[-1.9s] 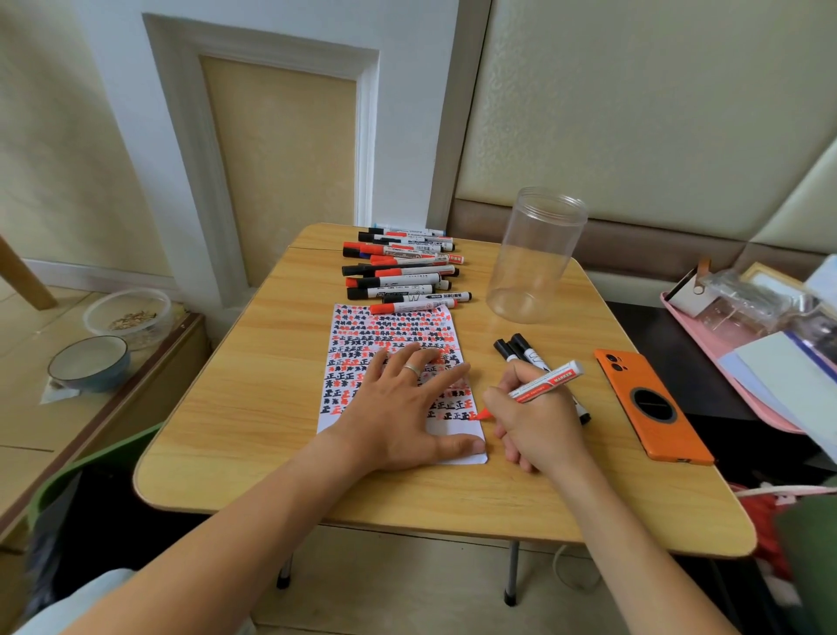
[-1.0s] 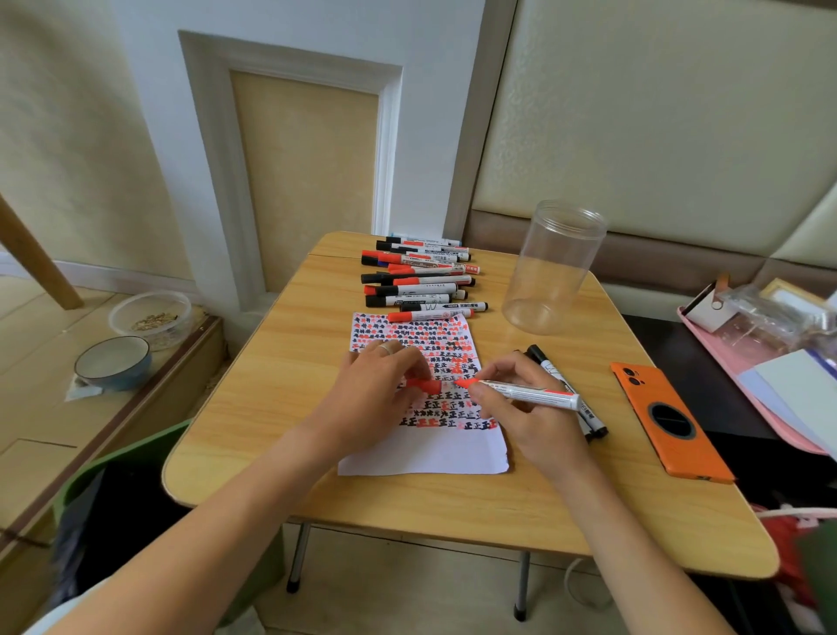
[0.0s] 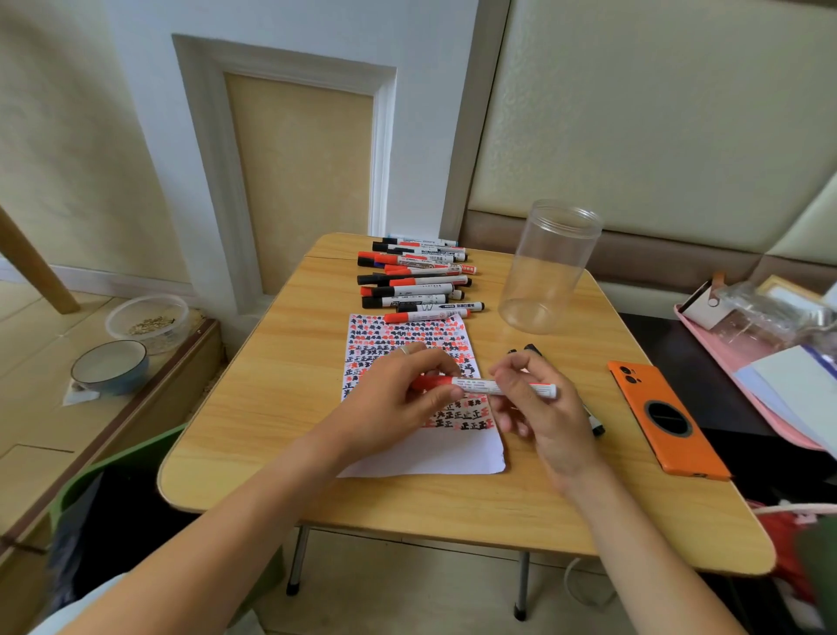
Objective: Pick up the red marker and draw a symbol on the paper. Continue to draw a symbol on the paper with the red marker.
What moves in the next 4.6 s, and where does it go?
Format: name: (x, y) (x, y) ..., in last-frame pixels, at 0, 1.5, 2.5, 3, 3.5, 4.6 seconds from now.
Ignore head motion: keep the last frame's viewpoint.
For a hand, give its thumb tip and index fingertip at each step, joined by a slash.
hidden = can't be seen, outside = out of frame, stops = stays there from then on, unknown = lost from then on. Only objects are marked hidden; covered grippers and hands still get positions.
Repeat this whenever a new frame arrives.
red marker with red-striped label: (487, 386) (528, 389) (538, 397) stops
red marker cap: (433, 384) (508, 366) stops
white marker with red end: (426, 314) (426, 314) (409, 316) (402, 320) (436, 407) (458, 395)
red marker cap: (396, 318) (396, 318) (392, 317) (388, 321) (424, 403) (398, 385)
left hand: (461, 389)/(455, 379) (406, 374)/(405, 339) (400, 379)/(400, 348) (404, 370)/(390, 346) (428, 398)/(419, 407) (407, 386)/(409, 381)
right hand: (496, 376)/(493, 381) (531, 405)/(543, 396) (419, 310)/(410, 301) (418, 325)/(413, 315) (439, 407)/(437, 398) (436, 405)/(452, 377)

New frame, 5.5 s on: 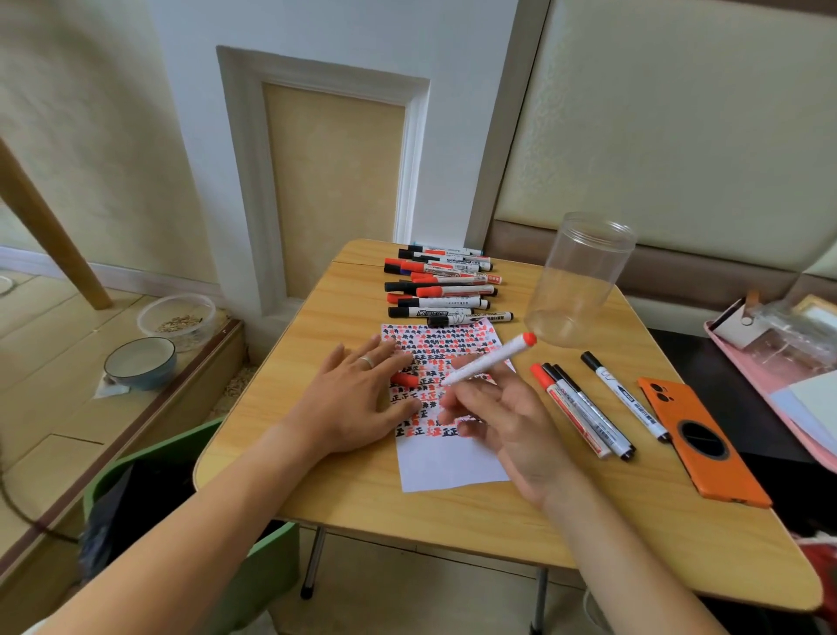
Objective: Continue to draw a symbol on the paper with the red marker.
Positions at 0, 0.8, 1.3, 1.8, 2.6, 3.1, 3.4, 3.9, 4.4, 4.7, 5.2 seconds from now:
white marker with red end: (489, 360) (460, 409) (463, 415) (456, 417) (455, 419) (455, 418) (455, 419) (456, 420) (491, 398) (480, 397) (449, 392)
left hand: (420, 395)/(413, 347) (414, 398)/(406, 345) (416, 399)/(408, 346) (416, 406)/(407, 348) (416, 406)/(407, 348) (417, 406)/(408, 348) (416, 406)/(407, 348) (418, 399)/(408, 348) (399, 381)/(410, 370) (409, 390)/(421, 378) (423, 395)/(423, 385)
right hand: (459, 388)/(451, 369) (423, 412)/(438, 421) (428, 416)/(444, 426) (419, 421)/(436, 429) (420, 422)/(436, 430) (421, 422)/(437, 429) (421, 422)/(436, 430) (421, 424)/(436, 433) (451, 390)/(458, 397) (444, 392)/(448, 391) (493, 359)/(470, 370)

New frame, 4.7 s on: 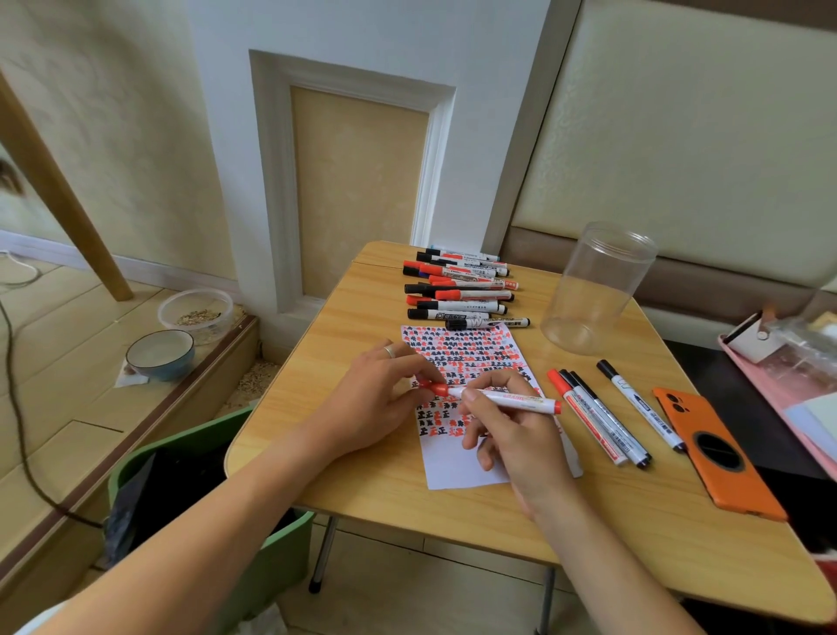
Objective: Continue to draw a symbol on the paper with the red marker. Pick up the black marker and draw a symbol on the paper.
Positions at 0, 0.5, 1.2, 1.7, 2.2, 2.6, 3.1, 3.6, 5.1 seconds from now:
white marker with red end: (504, 399) (473, 393) (455, 407) (455, 408) (396, 386) (219, 391) hidden hidden hidden
red marker cap: (435, 389) (426, 391) (420, 400) (418, 399) hidden hidden hidden hidden hidden
black marker with white barrel: (487, 323) (487, 323) (487, 323) (487, 323) (487, 323) (487, 323) (487, 323) (487, 323) (466, 399)
black marker cap: (455, 323) (455, 323) (455, 323) (455, 323) (455, 323) (455, 323) (455, 323) (455, 323) (450, 394)
left hand: (431, 391)/(442, 379) (445, 395)/(446, 385) (461, 413)/(461, 407) (459, 412)/(454, 406) (384, 379)/(382, 370) (202, 392)/(193, 395) (219, 424)/(205, 426) (384, 355)/(397, 344) (447, 381)/(436, 401)
right hand: (466, 394)/(470, 392) (516, 363)/(491, 372) (472, 389)/(474, 404) (469, 391)/(470, 406) (441, 379)/(443, 366) (422, 390)/(430, 371) (424, 391)/(432, 373) (422, 383)/(428, 369) (454, 401)/(457, 390)

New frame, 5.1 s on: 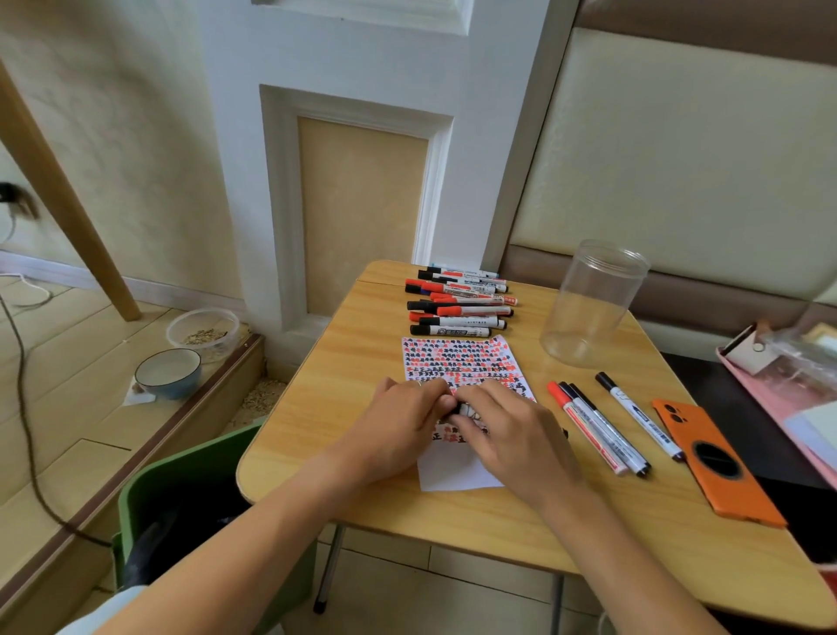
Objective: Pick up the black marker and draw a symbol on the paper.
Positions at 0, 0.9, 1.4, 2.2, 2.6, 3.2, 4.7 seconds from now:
black marker with white barrel: (468, 411) (475, 399) (486, 404) (504, 394) (494, 393) (488, 412) (488, 417)
black marker cap: (452, 406) (449, 388) (434, 375) stops
left hand: (450, 393)/(439, 413) (449, 378)/(441, 394) (443, 377)/(441, 365) (435, 418)/(443, 393) (428, 406)/(440, 385) (429, 408)/(437, 373) (428, 414)/(435, 376)
right hand: (457, 413)/(460, 402) (458, 406)/(484, 411) (485, 403)/(491, 412) (501, 399)/(498, 377) (498, 382)/(484, 355) (444, 412)/(457, 422) (447, 418)/(457, 428)

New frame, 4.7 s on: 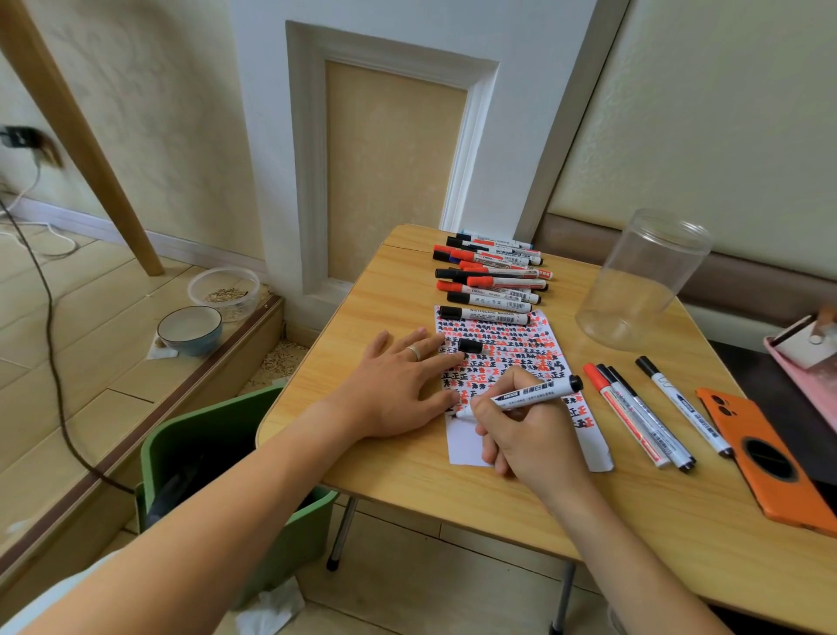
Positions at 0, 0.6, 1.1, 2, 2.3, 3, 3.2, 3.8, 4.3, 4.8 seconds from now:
black marker with white barrel: (521, 397) (516, 399) (523, 396) (546, 388) (547, 387) (506, 375) (484, 373) (480, 385) (481, 384) (502, 397)
black marker cap: (469, 346) (469, 346) (469, 346) (469, 351) (460, 371) (446, 373) (426, 362) (426, 371) (426, 367) (448, 375)
left hand: (457, 389)/(464, 350) (459, 388)/(465, 350) (459, 388)/(466, 348) (469, 353)/(478, 342) (455, 374)/(471, 366) (464, 380)/(464, 369) (446, 363)/(447, 361) (472, 382)/(467, 377) (469, 378)/(465, 376) (488, 386)/(471, 335)
right hand: (477, 395)/(489, 407) (472, 400)/(483, 410) (477, 396)/(489, 406) (501, 379)/(504, 388) (500, 375)/(503, 379) (510, 363)/(497, 387) (508, 371)/(508, 373) (495, 381)/(499, 391) (496, 381)/(500, 393) (514, 407)/(525, 412)

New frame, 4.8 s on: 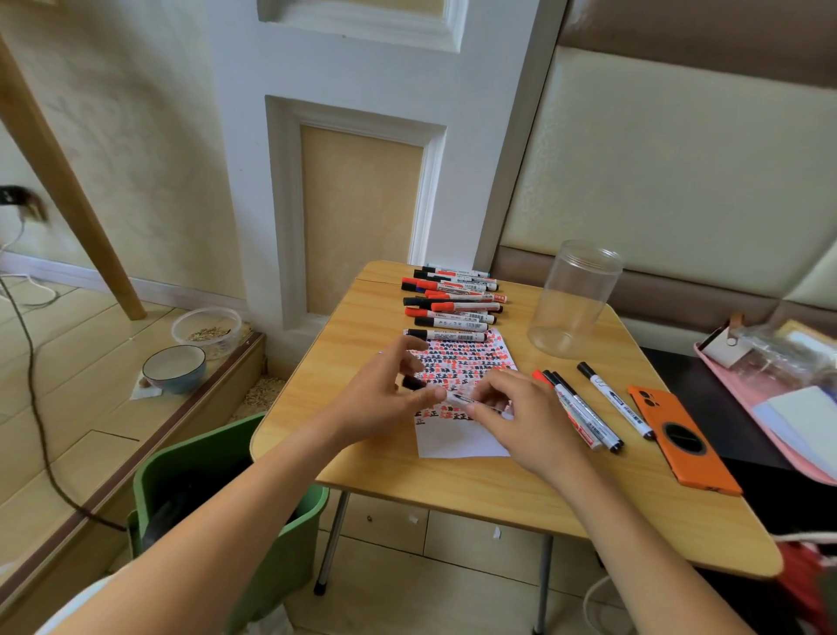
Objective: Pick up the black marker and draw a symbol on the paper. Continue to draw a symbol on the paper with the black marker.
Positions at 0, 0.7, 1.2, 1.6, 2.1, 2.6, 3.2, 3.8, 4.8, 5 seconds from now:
black marker with white barrel: (456, 397) (548, 393) (561, 384) (578, 403) stops
black marker cap: (413, 384) (530, 373) (548, 371) stops
black marker with white barrel: (446, 335) (446, 335) (446, 335) (438, 334) (432, 335) (460, 388) (464, 394) (485, 388) (480, 390) (482, 367)
black marker cap: (417, 334) (417, 334) (417, 334) (417, 332) (420, 334) (448, 385) (447, 386) (430, 363) stops
black-capped white marker: (616, 401) (616, 401) (638, 422) (614, 398) stops
left hand: (445, 388)/(431, 348) (428, 390)/(432, 371) (416, 363)/(421, 342) (414, 366)/(414, 345) (412, 358)/(409, 335) (448, 371)/(435, 389) (438, 378)/(437, 387) (438, 364)/(434, 355) (418, 397)/(432, 379) (420, 393)/(431, 374)
right hand: (468, 406)/(477, 408) (557, 404)/(562, 403) (558, 385)/(561, 381) (459, 344)/(456, 344) (434, 337)/(432, 325) (455, 394)/(457, 387) (449, 395)/(459, 391) (486, 390)/(488, 386) (483, 372)/(466, 362) (463, 381)/(456, 361)

